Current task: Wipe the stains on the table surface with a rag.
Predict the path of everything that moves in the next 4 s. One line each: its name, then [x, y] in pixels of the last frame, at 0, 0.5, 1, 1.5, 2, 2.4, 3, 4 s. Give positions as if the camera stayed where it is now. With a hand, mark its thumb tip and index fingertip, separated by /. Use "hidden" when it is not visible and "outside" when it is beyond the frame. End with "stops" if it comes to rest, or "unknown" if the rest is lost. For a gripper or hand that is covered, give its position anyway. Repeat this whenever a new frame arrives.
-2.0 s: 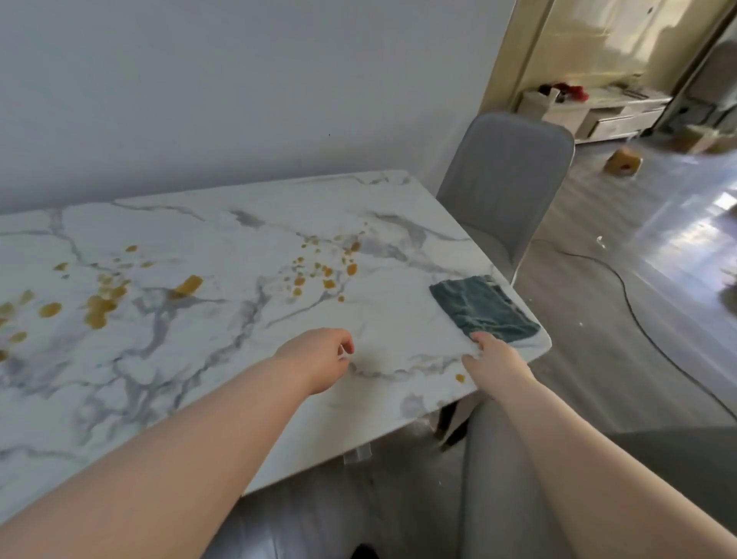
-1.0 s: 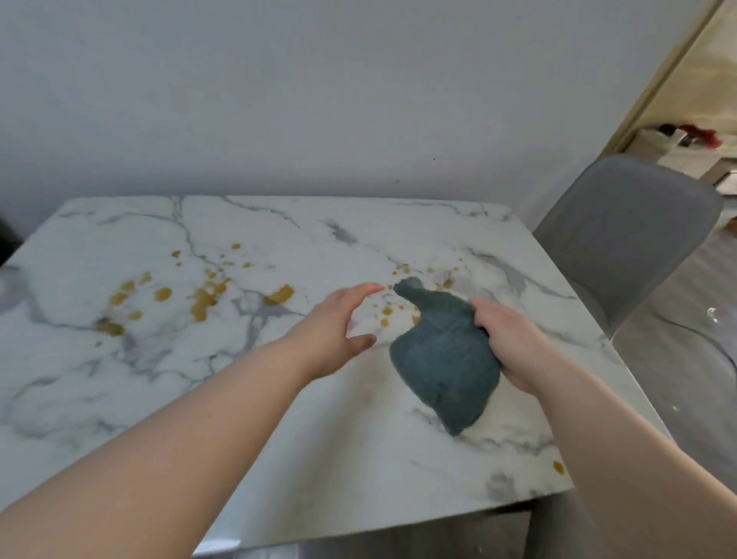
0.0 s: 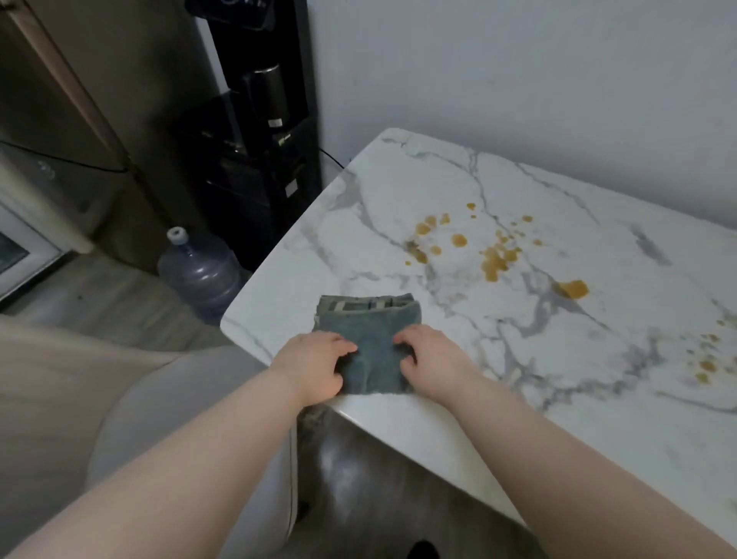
dark green rag: [371, 343] [359, 294] [372, 307] [410, 351] [419, 244] [438, 200] [475, 251] [482, 241]
left hand: [340, 370]/[360, 338] [364, 310]/[349, 277] [377, 325]/[361, 291] [414, 373]/[404, 330] [418, 263]/[409, 234] [437, 216]/[430, 191] [474, 269]/[472, 240] [482, 256]/[476, 231]
right hand: [407, 359]/[393, 341] [366, 302]/[360, 275] [378, 318]/[370, 288] [418, 368]/[414, 331] [421, 255]/[418, 233] [439, 210]/[436, 192] [478, 265]/[480, 242] [483, 254]/[484, 231]

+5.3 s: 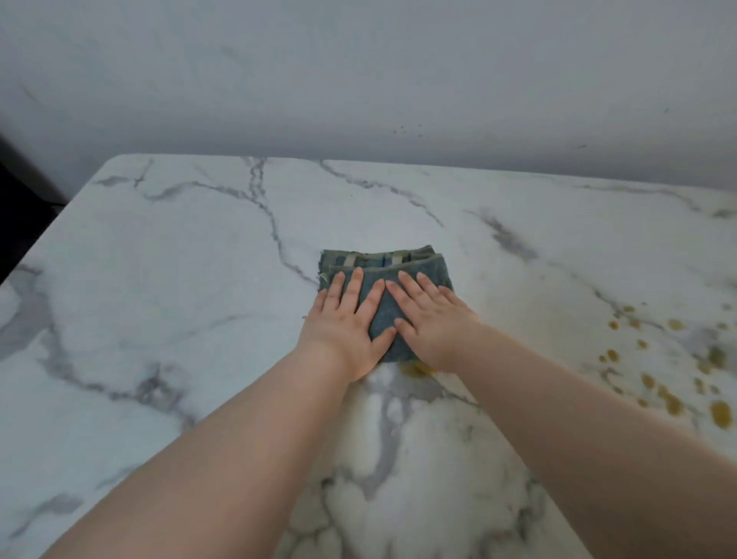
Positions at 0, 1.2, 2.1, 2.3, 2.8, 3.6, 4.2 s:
dark green rag: [385, 300] [366, 392] [366, 185] [367, 184] [405, 251] outside outside
left hand: [395, 323]/[380, 274] [373, 416]/[358, 350] [369, 194]/[354, 166] [369, 192]/[355, 166] [411, 268]/[395, 232] outside outside
right hand: [394, 315]/[391, 275] [372, 410]/[372, 354] [374, 191]/[369, 167] [375, 189]/[371, 166] [414, 264]/[408, 231] outside outside

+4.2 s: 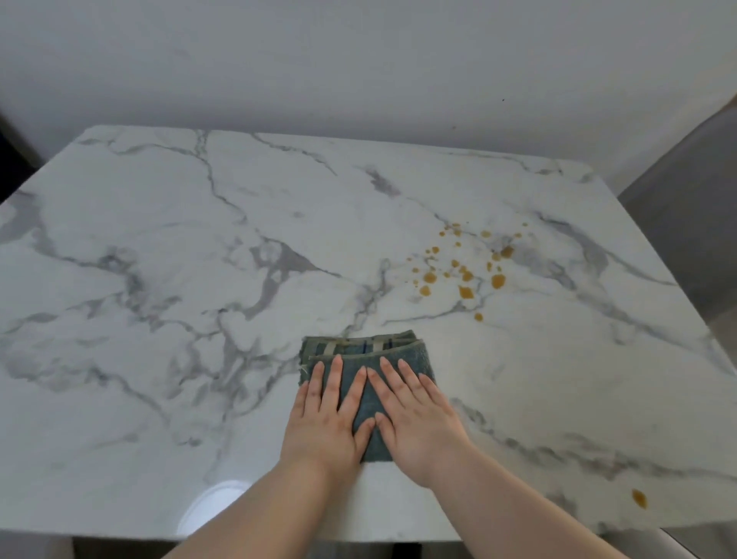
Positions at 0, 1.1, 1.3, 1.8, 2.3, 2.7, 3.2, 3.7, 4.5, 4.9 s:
dark green rag: [366, 392] [440, 207] [454, 227] [480, 368] [527, 483] [538, 387] [522, 244] [509, 185] [504, 169] [485, 197]
left hand: [370, 402]/[355, 373] [446, 217]/[435, 193] [460, 239]/[450, 213] [483, 388]/[475, 342] [551, 532]/[528, 450] [551, 409]/[537, 359] [526, 254]/[519, 226] [513, 193]/[506, 171] [507, 173]/[498, 155] [486, 205]/[479, 184]
right hand: [379, 410]/[374, 362] [448, 216]/[444, 195] [461, 237]/[458, 214] [486, 384]/[489, 343] [540, 517]/[535, 454] [551, 404]/[547, 360] [530, 251]/[526, 227] [515, 191]/[511, 173] [510, 173]/[507, 159] [489, 204]/[487, 186]

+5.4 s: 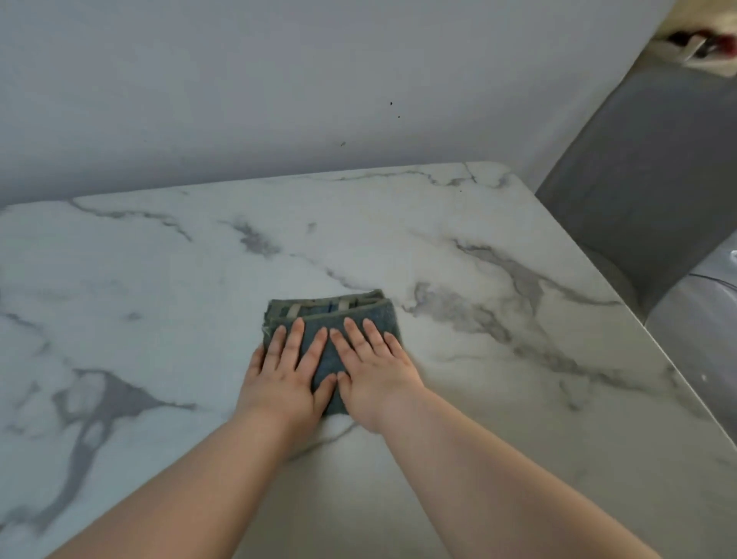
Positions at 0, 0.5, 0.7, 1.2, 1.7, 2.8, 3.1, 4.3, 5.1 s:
dark green rag: [330, 347] [348, 366] [388, 306] [456, 190] [477, 178] [590, 490] outside outside outside
left hand: [338, 370]/[322, 321] [360, 381]/[344, 333] [398, 320]/[383, 281] [462, 197]/[450, 175] [480, 178]/[469, 159] [602, 518]/[585, 448] outside outside outside
right hand: [337, 365]/[336, 322] [362, 384]/[357, 335] [400, 319]/[395, 282] [466, 196]/[460, 176] [485, 179]/[481, 162] [605, 521]/[606, 459] outside outside outside

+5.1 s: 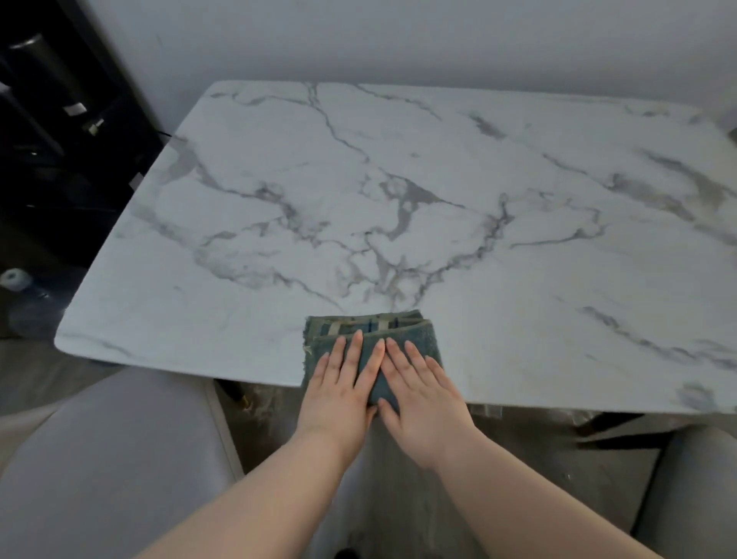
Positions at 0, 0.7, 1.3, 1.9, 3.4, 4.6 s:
dark green rag: [372, 358] outside outside outside outside outside
left hand: [383, 393]/[376, 334] outside/[721, 341] outside outside outside [736, 409]/[691, 342]
right hand: [379, 394]/[382, 342] [735, 387]/[734, 345] outside outside outside [719, 392]/[705, 346]

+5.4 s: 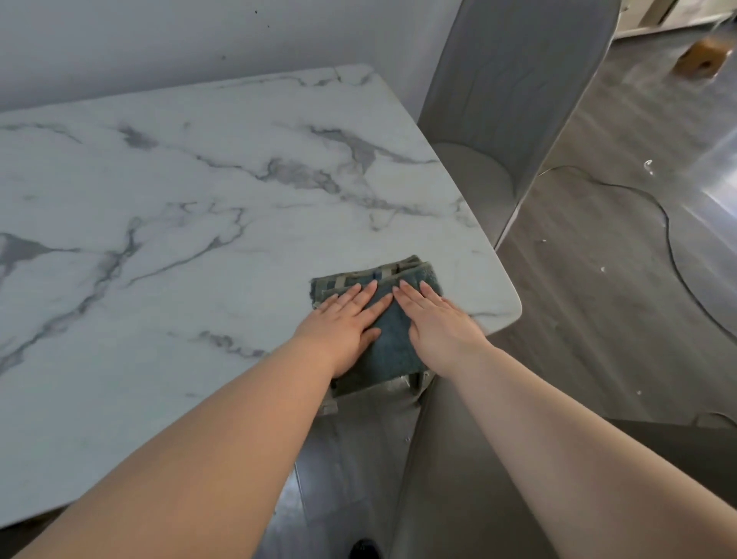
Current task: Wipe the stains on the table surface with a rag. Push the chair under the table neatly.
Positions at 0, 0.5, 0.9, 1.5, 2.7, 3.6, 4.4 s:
dark green rag: [380, 323] [372, 314] [344, 318] stops
left hand: [381, 323]/[390, 287] [296, 304]/[303, 260] outside unknown
right hand: [410, 318]/[395, 280] [356, 280]/[343, 258] outside unknown

